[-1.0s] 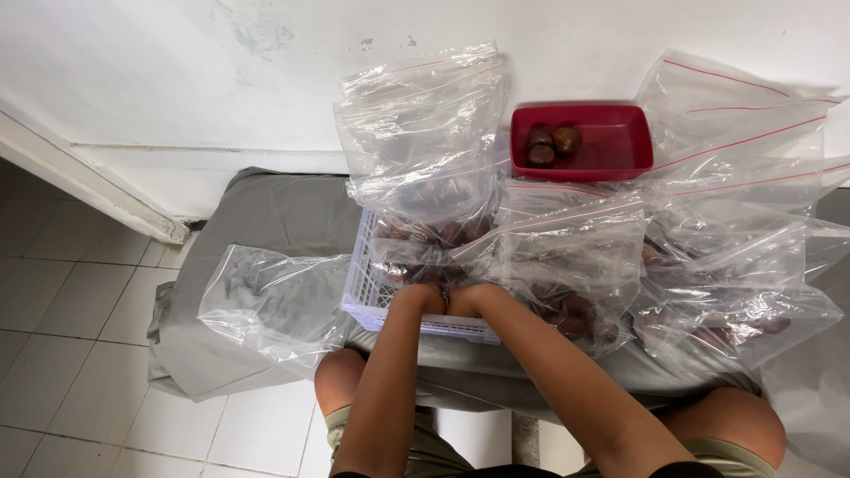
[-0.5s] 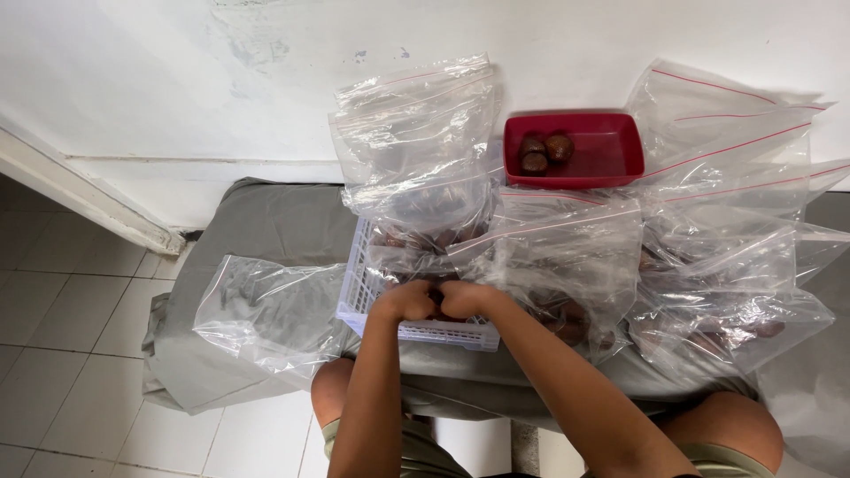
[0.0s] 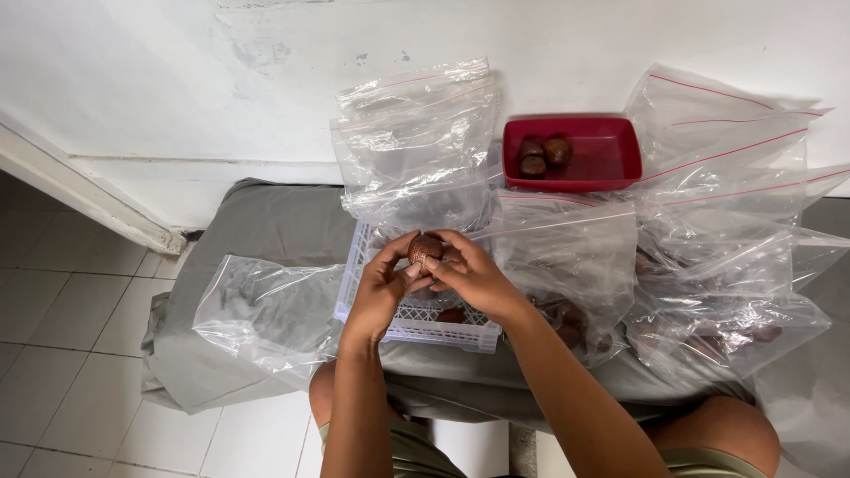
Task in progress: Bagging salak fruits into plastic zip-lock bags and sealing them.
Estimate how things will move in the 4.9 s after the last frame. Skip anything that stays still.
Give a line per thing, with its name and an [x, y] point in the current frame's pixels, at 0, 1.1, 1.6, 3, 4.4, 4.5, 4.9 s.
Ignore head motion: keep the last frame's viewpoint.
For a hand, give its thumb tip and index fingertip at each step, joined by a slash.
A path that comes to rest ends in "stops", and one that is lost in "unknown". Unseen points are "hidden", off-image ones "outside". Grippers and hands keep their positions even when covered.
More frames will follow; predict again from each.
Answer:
brown salak fruit: [425, 251] [561, 171] [557, 172] [568, 168] stops
brown salak fruit: [452, 316] hidden hidden hidden [397, 261] stops
left hand: [417, 265]/[419, 232] [541, 185]/[549, 169] [546, 177]/[553, 163] [428, 299]/[420, 301] [375, 250]/[397, 264] [374, 251]/[398, 264] [383, 257]/[393, 256]
right hand: [424, 258]/[423, 231] [568, 169]/[575, 155] [567, 166]/[569, 154] [434, 317]/[431, 304] [395, 269]/[402, 271] [398, 267]/[404, 275] [388, 271]/[394, 251]

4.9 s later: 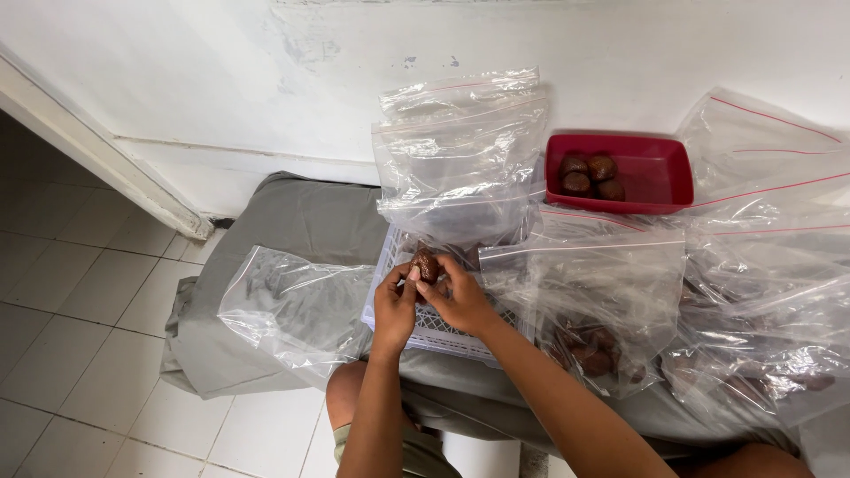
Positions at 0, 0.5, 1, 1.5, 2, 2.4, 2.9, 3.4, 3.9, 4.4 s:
brown salak fruit: [426, 267] [476, 236] [644, 154] [624, 177] [623, 172] [631, 179] stops
empty clear zip-lock bag: [295, 311] [295, 311] [295, 311] [295, 311] [295, 311] [295, 311] [295, 311] [292, 306] [368, 308] [543, 359]
left hand: [413, 268]/[424, 267] [463, 236]/[473, 221] [621, 183]/[611, 162] [613, 193]/[600, 159] [611, 184]/[613, 156] [489, 212]/[504, 178] [354, 315]/[340, 299] [326, 307]/[335, 302] [249, 394]/[214, 328] [429, 331]/[435, 312]
right hand: [417, 282]/[424, 262] [471, 254]/[488, 225] [641, 162]/[661, 153] [630, 176]/[639, 165] [630, 168]/[633, 157] [517, 180]/[516, 168] [332, 297]/[324, 281] [351, 315]/[318, 292] [455, 249]/[436, 233] [642, 325]/[642, 320]

